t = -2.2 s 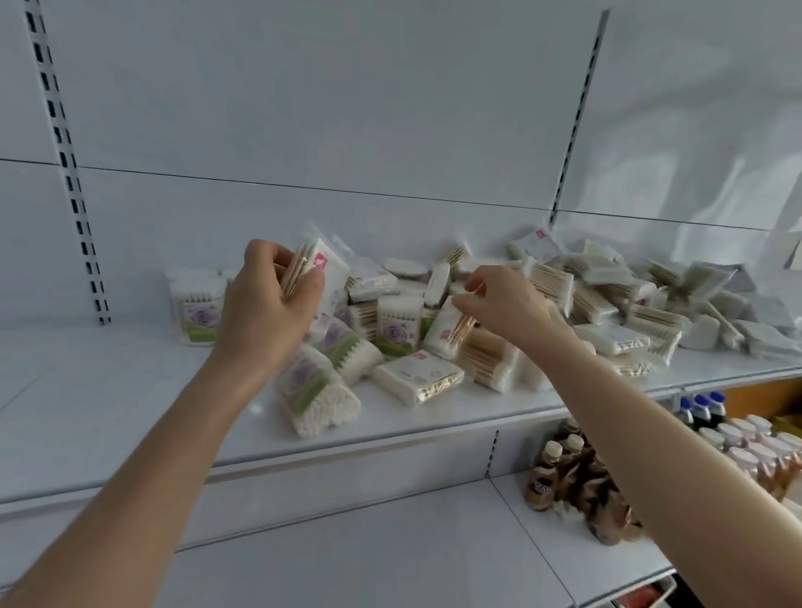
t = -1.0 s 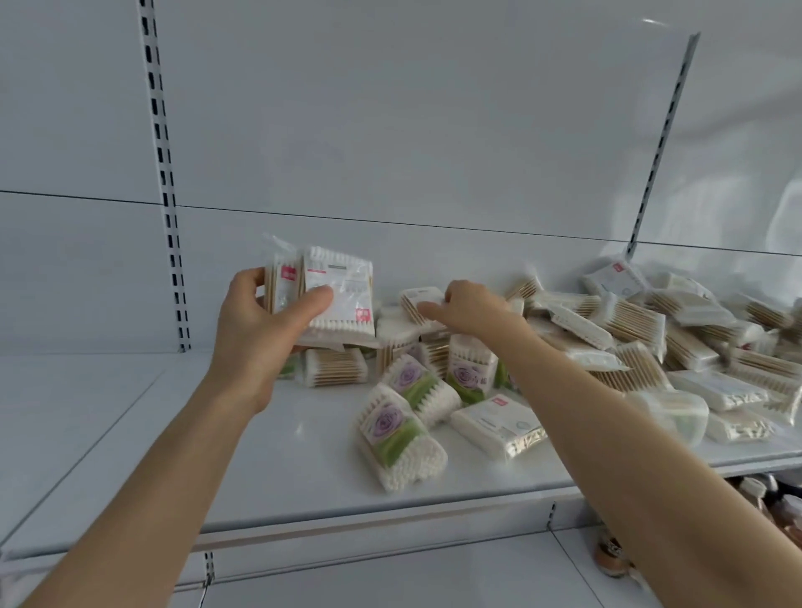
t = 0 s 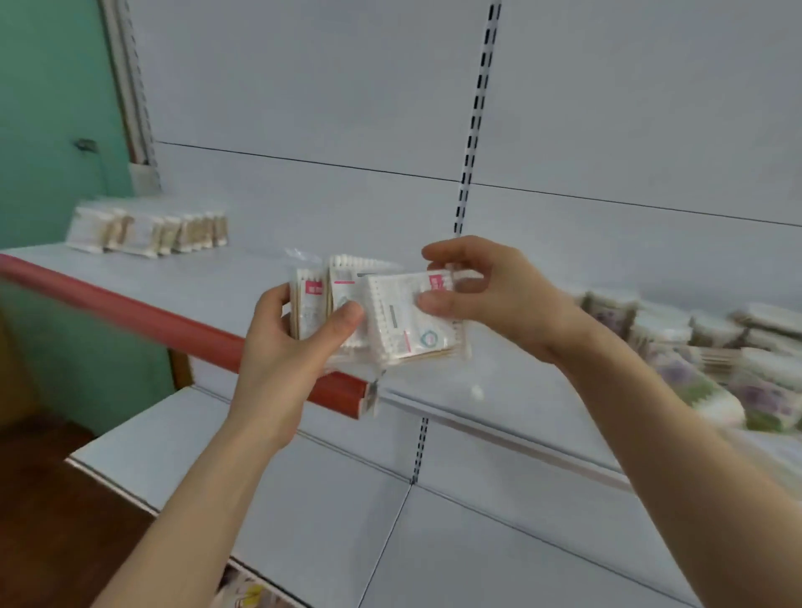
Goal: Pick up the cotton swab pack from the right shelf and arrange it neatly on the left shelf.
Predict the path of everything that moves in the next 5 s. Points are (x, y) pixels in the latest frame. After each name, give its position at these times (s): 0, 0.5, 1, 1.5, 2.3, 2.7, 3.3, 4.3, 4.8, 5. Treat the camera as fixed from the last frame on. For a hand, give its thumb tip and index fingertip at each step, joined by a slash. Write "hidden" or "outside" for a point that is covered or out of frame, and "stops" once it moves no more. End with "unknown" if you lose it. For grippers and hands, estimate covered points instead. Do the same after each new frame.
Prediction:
cotton swab pack with pink logo: (308, 301) outside outside outside outside outside outside (13, 192) (10, 185) (4, 183)
cotton swab pack with pink logo: (351, 286) outside outside outside (52, 218) (60, 213) (113, 217) (246, 230) stops
cotton swab pack with pink logo: (414, 313) (29, 299) (111, 222) (117, 231) hidden hidden (120, 237) stops
left hand: (354, 309)/(325, 280) outside outside outside outside/(17, 200) outside/(5, 200) outside (59, 198)/(55, 192) (57, 195)/(71, 192) (55, 195)/(74, 194)
right hand: (415, 300)/(420, 255) (28, 271)/(58, 280) (119, 206)/(134, 194) (121, 213)/(130, 199) (40, 209)/(41, 189) (37, 219)/(46, 209) (97, 198)/(95, 187) (234, 211)/(242, 205) (246, 215)/(247, 214) (247, 213)/(246, 214)

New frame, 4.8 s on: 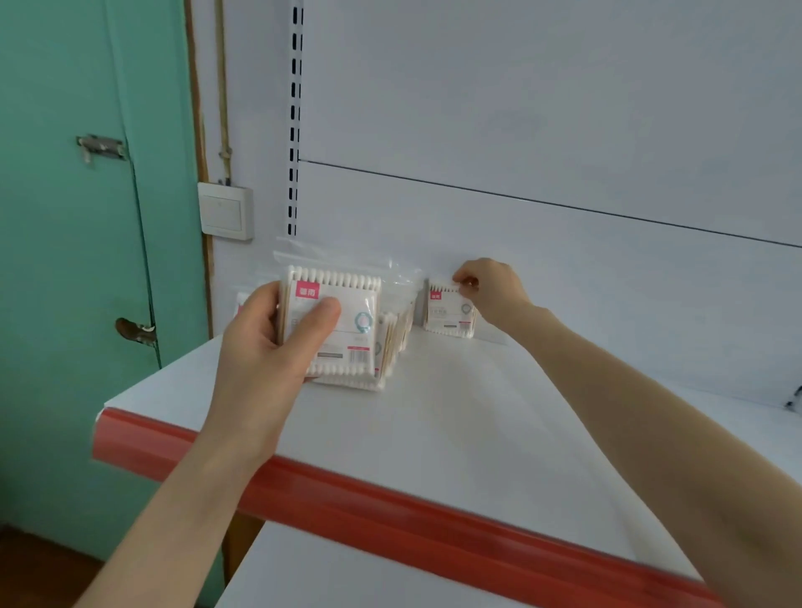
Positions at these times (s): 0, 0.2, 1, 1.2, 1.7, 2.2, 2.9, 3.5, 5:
cotton swab pack with pink logo: (332, 322) (336, 325) (469, 334) (497, 315) (444, 316) stops
left hand: (335, 307)/(333, 290) (338, 310)/(337, 294) (460, 336)/(443, 310) (490, 429)/(483, 385) (491, 439)/(483, 405) (568, 459)/(572, 427) unknown
right hand: (468, 282)/(456, 277) (473, 280)/(459, 279) (489, 294)/(493, 285) (519, 293)/(526, 292) (457, 289)/(463, 284) (637, 357)/(640, 359) unknown

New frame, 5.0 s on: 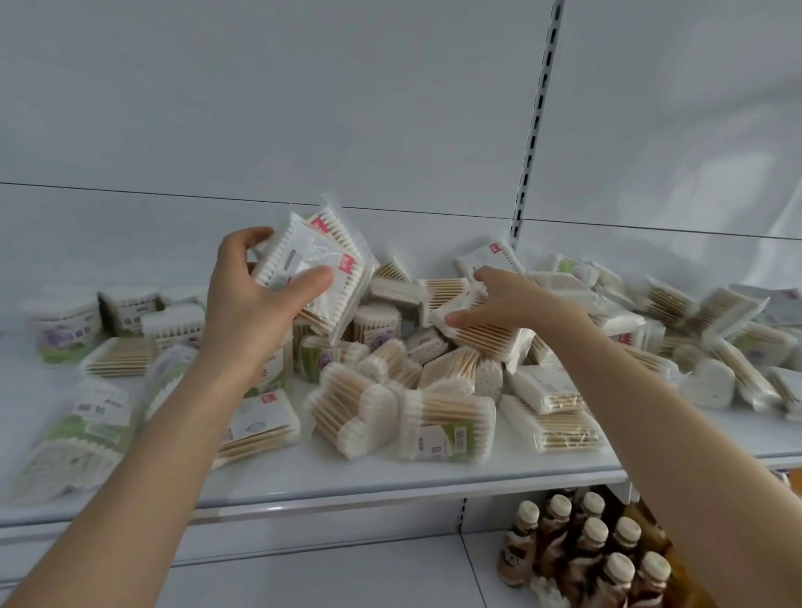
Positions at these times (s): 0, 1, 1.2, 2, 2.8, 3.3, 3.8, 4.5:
cotton swab pack with pink logo: (338, 236) (217, 220) outside hidden hidden hidden hidden outside
cotton swab pack with pink logo: (307, 266) (193, 273) outside hidden hidden hidden hidden outside
cotton swab pack with pink logo: hidden (276, 284) (36, 339) hidden hidden hidden hidden hidden
cotton swab pack with pink logo: (486, 333) (343, 295) (151, 338) hidden hidden outside outside hidden
left hand: (329, 267)/(276, 224) (229, 236)/(177, 248) (29, 300)/outside unknown
right hand: (443, 317)/(468, 276) (310, 235)/(354, 263) (83, 260)/(143, 291) unknown

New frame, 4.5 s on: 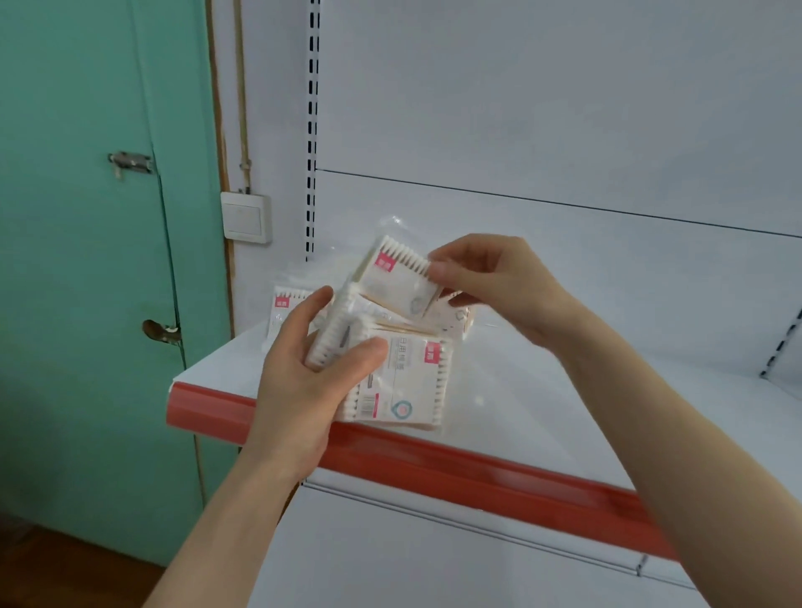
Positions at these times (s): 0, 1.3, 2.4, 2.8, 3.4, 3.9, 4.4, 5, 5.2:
cotton swab pack with pink logo: (399, 276) (443, 318) hidden hidden hidden hidden hidden hidden hidden
cotton swab pack with pink logo: (341, 323) (329, 315) (432, 325) (432, 325) hidden hidden hidden hidden hidden
cotton swab pack with pink logo: (399, 376) (382, 364) (344, 343) (474, 322) (443, 329) stops
left hand: (381, 353)/(351, 286) (361, 339)/(348, 302) (327, 339)/(319, 321) (413, 392)/(399, 400) (404, 395)/(394, 414) outside outside outside outside
right hand: (429, 271)/(427, 265) (445, 264)/(444, 280) (458, 273)/(469, 257) (482, 299)/(479, 284) (459, 289)/(481, 272) outside outside outside outside

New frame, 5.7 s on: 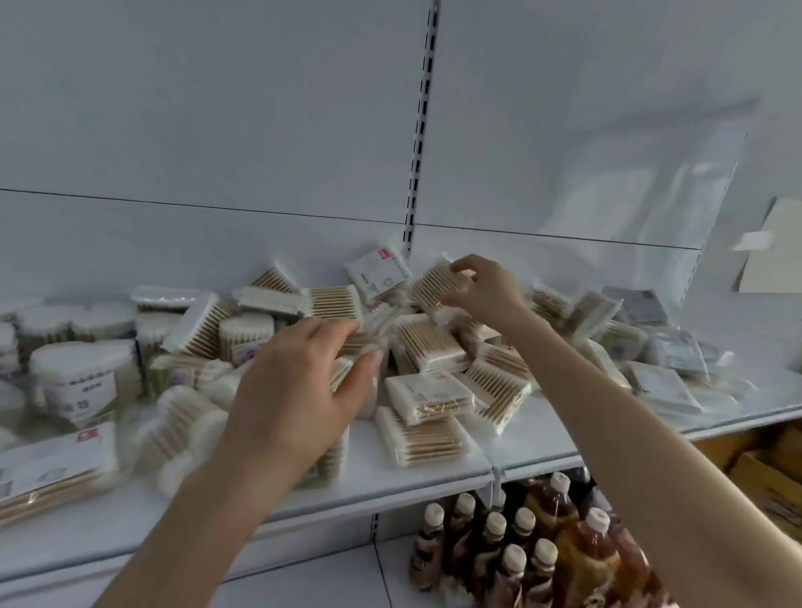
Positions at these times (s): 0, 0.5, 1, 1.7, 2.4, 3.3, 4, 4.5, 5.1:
cotton swab pack with pink logo: (437, 286) (386, 302) (311, 277) (230, 274) (96, 259) hidden hidden hidden hidden
cotton swab pack with pink logo: hidden (472, 321) (366, 295) (293, 305) (161, 303) hidden hidden hidden hidden
cotton swab pack with pink logo: hidden hidden hidden (390, 275) (234, 284) hidden hidden hidden hidden
left hand: (385, 347)/(361, 324) (384, 287)/(361, 276) (357, 247)/(367, 264) (281, 275)/(242, 264) (206, 266)/(139, 251) unknown
right hand: (440, 290)/(450, 268) (455, 296)/(471, 288) (361, 302)/(361, 263) (396, 235)/(398, 223) (319, 314)/(328, 274) unknown

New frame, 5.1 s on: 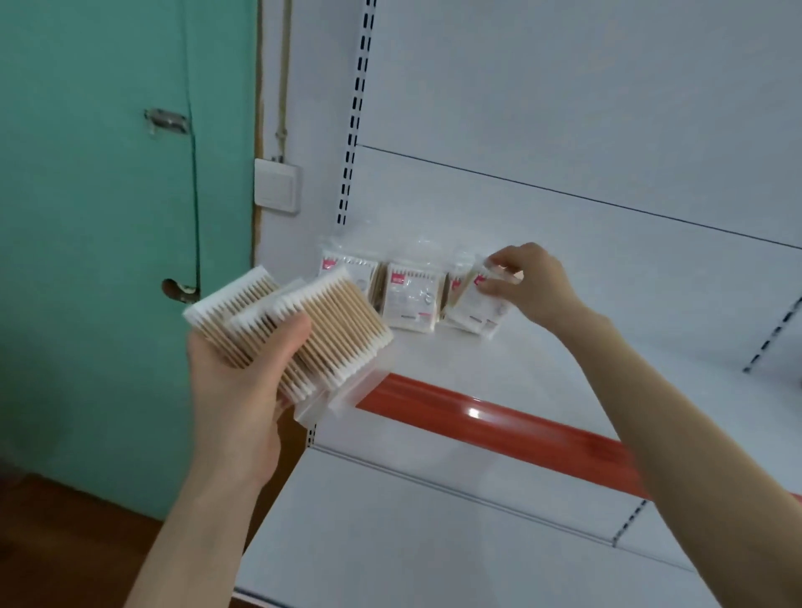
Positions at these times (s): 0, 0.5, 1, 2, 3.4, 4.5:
cotton swab pack with pink logo: (228, 313) (263, 271) (282, 250) (283, 244) (483, 266) (531, 298)
cotton swab pack with pink logo: (266, 336) (293, 306) (317, 290) (321, 293) (517, 310) (601, 305)
cotton swab pack with pink logo: (336, 332) (351, 304) (370, 274) (541, 320) (552, 291) hidden
left hand: (306, 329)/(265, 288) (340, 279)/(300, 258) (323, 257)/(329, 244) (312, 275)/(317, 241) (531, 299)/(494, 263) (580, 317)/(542, 278)
right hand: (478, 284)/(484, 262) (481, 271)/(493, 245) (360, 308)/(361, 250) (561, 301)/(569, 294) (577, 244)/(576, 249) (616, 282)/(587, 267)

